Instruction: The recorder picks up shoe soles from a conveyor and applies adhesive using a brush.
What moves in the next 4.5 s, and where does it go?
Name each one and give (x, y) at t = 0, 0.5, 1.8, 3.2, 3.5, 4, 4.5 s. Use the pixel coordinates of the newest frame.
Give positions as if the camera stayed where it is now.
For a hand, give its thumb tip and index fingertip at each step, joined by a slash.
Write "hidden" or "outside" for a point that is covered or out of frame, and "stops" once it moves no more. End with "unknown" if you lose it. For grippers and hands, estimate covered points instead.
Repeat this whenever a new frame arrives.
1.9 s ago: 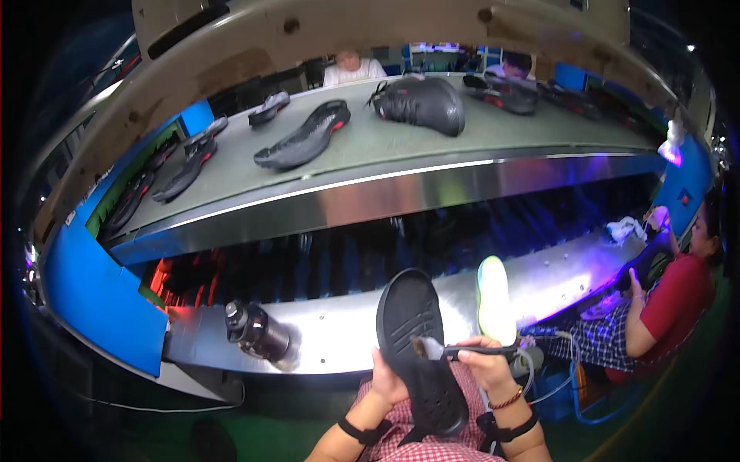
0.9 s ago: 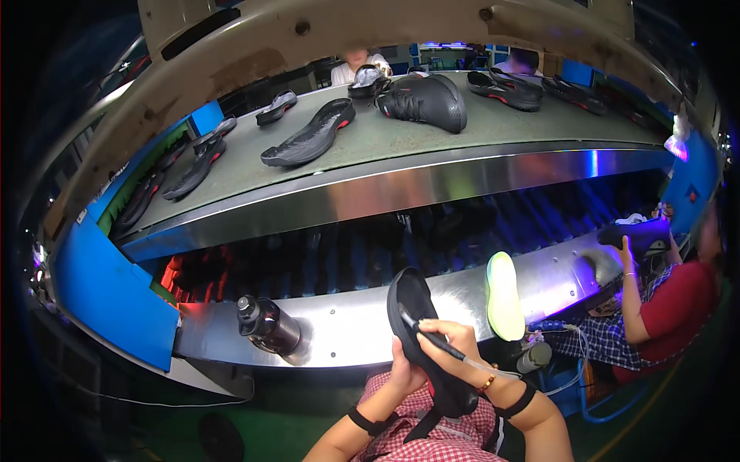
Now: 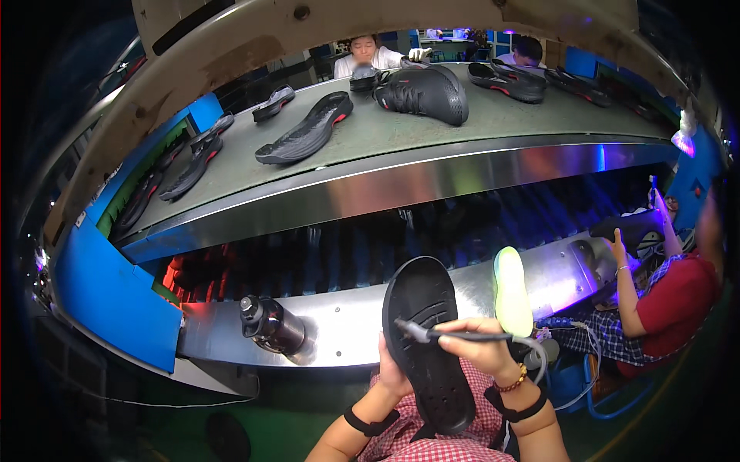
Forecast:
black shoe sole with red accent: (428, 344) (431, 341) (370, 319) (374, 325) (384, 319) (436, 279) (498, 312)
black-handled glue brush with feed tube: (453, 335) (461, 329) (478, 363) (492, 373) (501, 366) (513, 389) (507, 382)
left hand: (374, 331)/(424, 319) (375, 332)/(423, 315) (318, 338)/(385, 291) (317, 349)/(373, 298) (325, 344)/(381, 289) (410, 364)/(441, 323) (470, 360)/(480, 325)
right hand: (441, 347)/(437, 336) (449, 333)/(448, 320) (466, 373)/(464, 362) (488, 390)/(483, 379) (500, 374)/(495, 363) (507, 401)/(500, 390) (504, 396)/(494, 389)

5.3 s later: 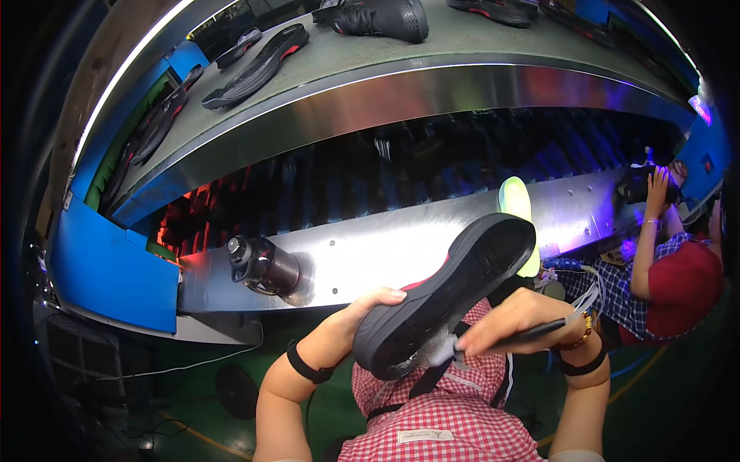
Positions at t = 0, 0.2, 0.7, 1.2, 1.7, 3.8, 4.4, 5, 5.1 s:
black shoe sole with red accent: (445, 295) (444, 295) (435, 288) (425, 279) (379, 259) (396, 284) (382, 280) stops
black-handled glue brush with feed tube: (491, 341) (489, 339) (498, 320) (508, 304) (475, 292) (460, 334) (480, 346) (499, 323) (497, 338)
left hand: (408, 297)/(431, 300) (397, 298)/(421, 294) (354, 291)/(396, 291) (341, 290)/(382, 286) (367, 252)/(403, 239) (325, 283)/(395, 243) (308, 296)/(382, 232) (311, 306)/(372, 226) (311, 310)/(370, 228)
right hand: (488, 355)/(472, 352) (495, 357)/(475, 350) (498, 334)/(486, 326) (503, 315)/(496, 304) (466, 304)/(463, 287) (449, 346)/(444, 332) (475, 355)/(470, 343) (490, 340)/(486, 327) (492, 351)/(486, 340)

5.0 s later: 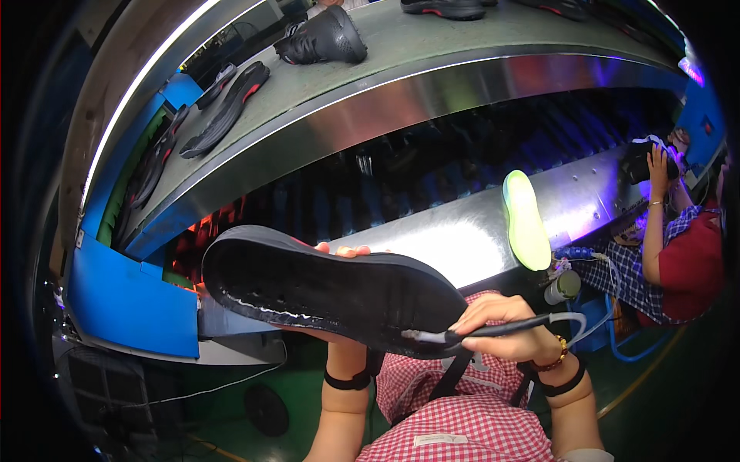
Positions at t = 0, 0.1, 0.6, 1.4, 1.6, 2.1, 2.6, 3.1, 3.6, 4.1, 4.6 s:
black shoe sole with red accent: (335, 293) (334, 293) (336, 302) (353, 271) (352, 243) (377, 221) (421, 215) (483, 255) (484, 294) (478, 302) (461, 307)
black-handled glue brush with feed tube: (474, 331) (472, 348) (486, 362) (494, 310) (493, 315) (478, 347) (484, 350) (501, 345) (504, 355) (514, 337) (537, 331)
left hand: (276, 320)/(321, 245) (275, 324)/(318, 247) (276, 329)/(317, 252) (272, 296)/(334, 215) (283, 291)/(335, 227) (344, 304)/(395, 254) (365, 298)/(419, 253) (421, 294)/(460, 284) (443, 302)/(465, 303) (441, 304)/(460, 307) (426, 308)/(448, 310)
right hand: (466, 350)/(459, 336) (469, 361)/(460, 350) (474, 374)/(463, 364) (495, 324)/(486, 312) (495, 321)/(484, 307) (478, 362)/(468, 348) (480, 365)/(469, 354) (501, 362)/(483, 356) (508, 361)/(487, 364) (522, 345)/(501, 349) (528, 335)/(507, 342)

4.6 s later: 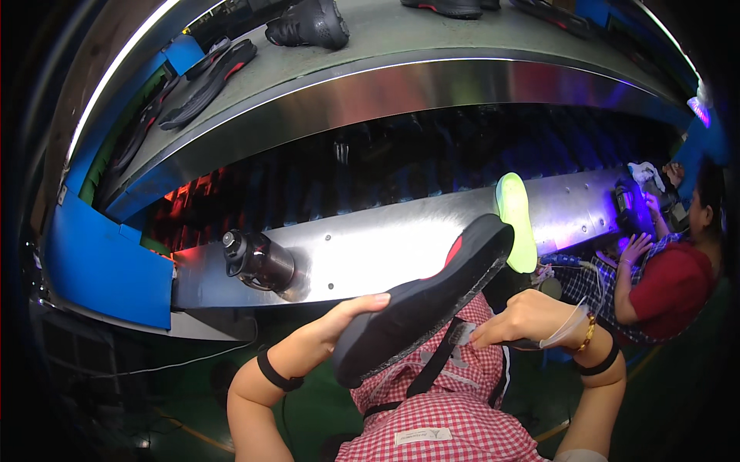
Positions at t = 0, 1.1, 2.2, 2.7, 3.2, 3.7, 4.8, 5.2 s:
black shoe sole with red accent: (425, 303) (421, 302) (426, 277) (409, 267) (391, 274) (414, 289) (355, 21) (355, 21)
black-handled glue brush with feed tube: (503, 338) (488, 331) (500, 246) (434, 312) (528, 252) (546, 254) (564, 246) (543, 252)
left hand: (389, 299)/(412, 304) (378, 307)/(401, 308) (381, 285)/(416, 285) (373, 279)/(409, 277) (341, 297)/(389, 282) (366, 305)/(394, 304) (555, 335)/(577, 320) (577, 335)/(594, 320)
right hand: (493, 341)/(470, 345) (491, 331)/(468, 332) (493, 247)/(489, 237) (425, 318)/(429, 299) (551, 260)/(538, 251) (568, 263)/(558, 255) (582, 251)/(575, 244) (558, 257)/(546, 257)

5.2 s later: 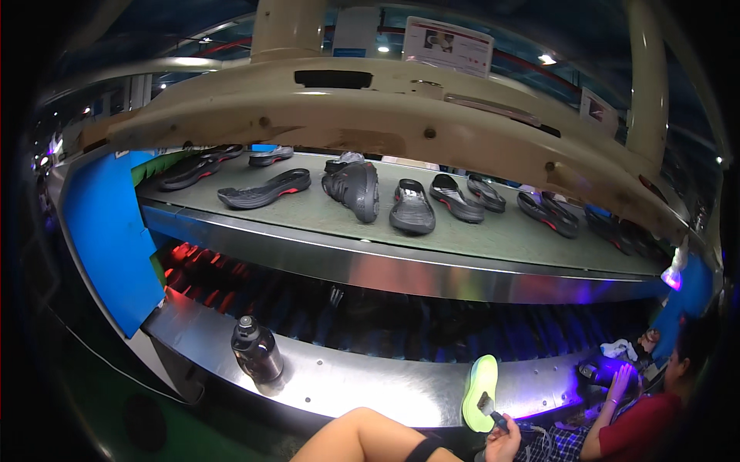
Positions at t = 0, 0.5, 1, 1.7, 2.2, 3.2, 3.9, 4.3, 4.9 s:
black-handled glue brush with feed tube: (496, 417) (469, 403) (476, 406) (485, 411) (485, 417) (489, 419) (493, 417) stops
left hand: outside/(522, 458) (524, 430)/(536, 419) (394, 248)/(388, 238) (388, 259)/(385, 247) (377, 258)/(373, 246) (380, 259)/(377, 247) (387, 259)/(383, 247) (389, 260)/(386, 247) (393, 260)/(389, 248)

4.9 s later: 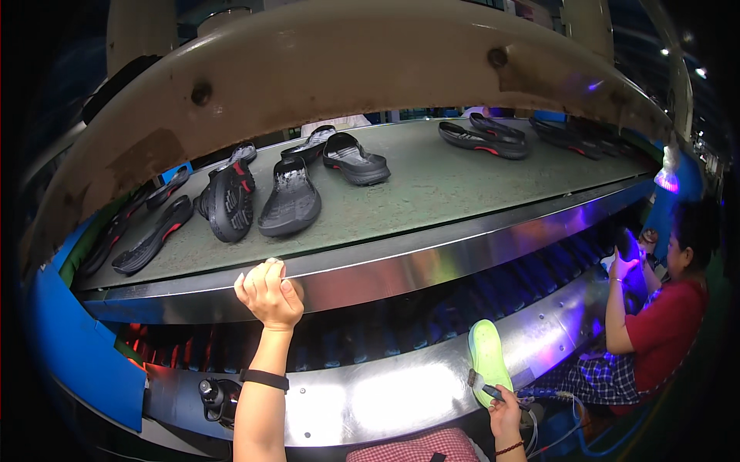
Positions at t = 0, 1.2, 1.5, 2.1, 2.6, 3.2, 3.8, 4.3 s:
black-handled glue brush with feed tube: (491, 390) (494, 391) (488, 391) (495, 392) (496, 391) (497, 391) (512, 387) (504, 382)
left hand: (286, 278)/(279, 262) (285, 277)/(275, 257) (276, 276)/(266, 257) (271, 276)/(264, 255) (281, 276)/(272, 255) (281, 277)/(272, 255) (300, 278)/(292, 263) (371, 239)/(364, 229)
right hand: (506, 390)/(500, 387) (501, 391)/(496, 386) (497, 389)/(490, 385) (501, 388)/(494, 384) (503, 389)/(495, 385) (504, 389)/(497, 385) (524, 384)/(518, 383) (518, 380)/(512, 379)

